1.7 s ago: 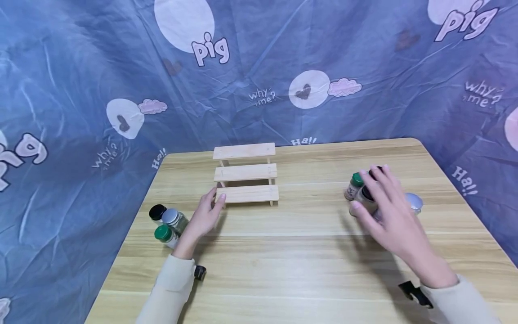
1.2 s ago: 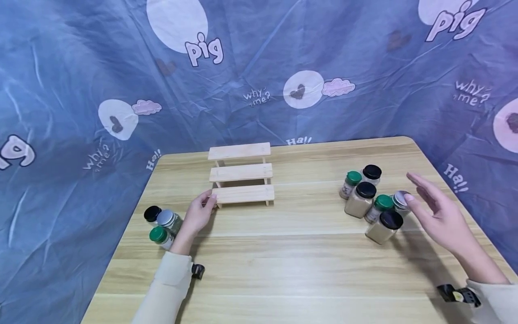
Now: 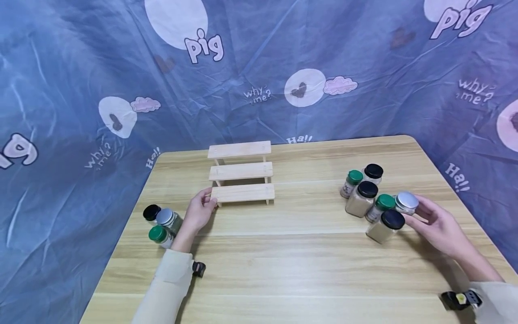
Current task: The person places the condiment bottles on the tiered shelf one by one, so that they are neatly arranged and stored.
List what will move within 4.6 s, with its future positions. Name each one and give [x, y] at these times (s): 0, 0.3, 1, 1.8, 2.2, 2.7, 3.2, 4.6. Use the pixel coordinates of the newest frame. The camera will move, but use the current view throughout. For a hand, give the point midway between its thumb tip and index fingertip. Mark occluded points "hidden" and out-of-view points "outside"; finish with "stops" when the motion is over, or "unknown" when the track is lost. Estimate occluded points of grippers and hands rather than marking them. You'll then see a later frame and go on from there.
silver-lidded jar of green herbs: [403, 206] [410, 199] [391, 167] [295, 146] [250, 134] [224, 136] [217, 137] [218, 140]
right hand: [411, 209] [419, 203] [406, 163] [302, 139] [255, 128] [227, 132] [220, 131] [303, 134]

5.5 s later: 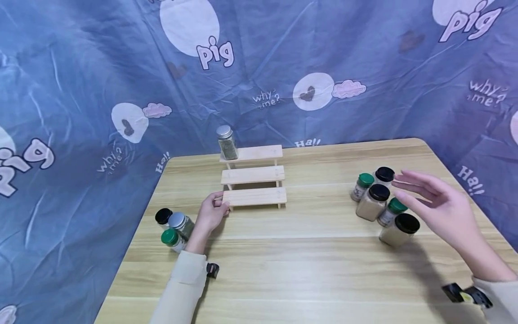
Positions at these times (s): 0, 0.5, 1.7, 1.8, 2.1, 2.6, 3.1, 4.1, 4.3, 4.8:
black-lidded jar of tan powder: [399, 230] [398, 230] [354, 204] [338, 192] [307, 170] [276, 145] [255, 137] [251, 141] stops
right hand: [408, 186] [425, 223] [365, 209] [348, 195] [316, 169] [281, 140] [259, 131] [262, 136] [279, 137] [344, 153]

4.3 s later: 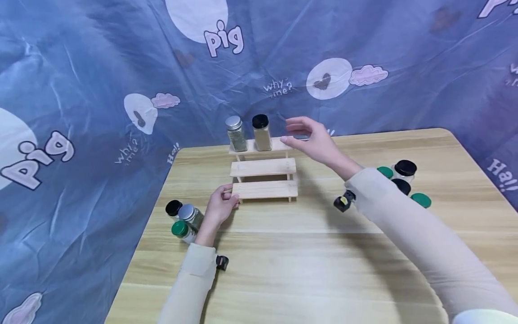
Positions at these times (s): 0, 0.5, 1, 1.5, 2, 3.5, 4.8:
green-capped spice bottle: [420, 202] [420, 202] [420, 202] [419, 209] [425, 200] [290, 129] [283, 131]
right hand: [290, 129] [362, 147] [430, 185] [422, 214] [431, 203] [294, 124] [308, 117]

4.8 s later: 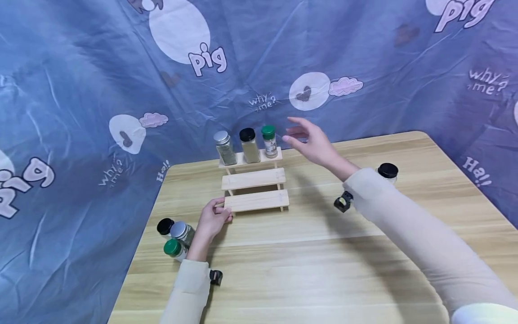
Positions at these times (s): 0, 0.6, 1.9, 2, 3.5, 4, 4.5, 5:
black-lidded jar of beige powder: [376, 197] [376, 197] [377, 201] [376, 201] [238, 170] [229, 171] stops
right hand: [292, 127] [372, 149] [388, 205] [387, 205] [246, 168] [236, 168] [245, 167] [309, 156]

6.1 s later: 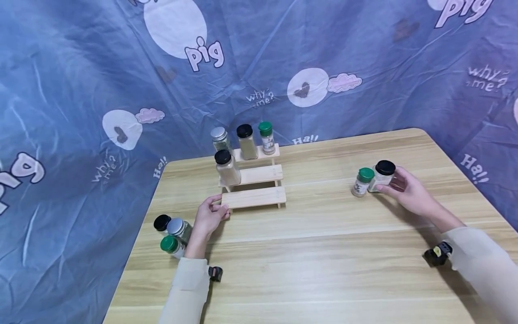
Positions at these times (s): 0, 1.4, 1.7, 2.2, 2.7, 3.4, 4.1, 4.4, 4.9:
black-lidded jar of white powder: [381, 176] [332, 147] [297, 153] [264, 165] [252, 167] stops
right hand: [386, 179] [338, 149] [303, 154] [270, 166] [259, 167] [278, 161] [346, 149] [364, 166] [372, 181]

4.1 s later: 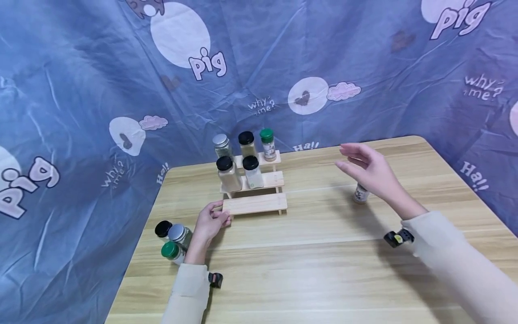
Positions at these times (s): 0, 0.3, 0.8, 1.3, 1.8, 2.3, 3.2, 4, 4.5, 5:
green-capped spice bottle: [362, 193] [362, 193] [363, 189] [357, 189] [324, 173] [288, 167] [273, 168] stops
left hand: [229, 209] [229, 210] [230, 210] [230, 210] [230, 209] [229, 209] [230, 209] [229, 209] [229, 208] [211, 219]
right hand: [346, 156] [363, 172] [372, 187] [365, 189] [328, 173] [291, 167] [277, 167] [288, 178] [287, 197] [287, 198]

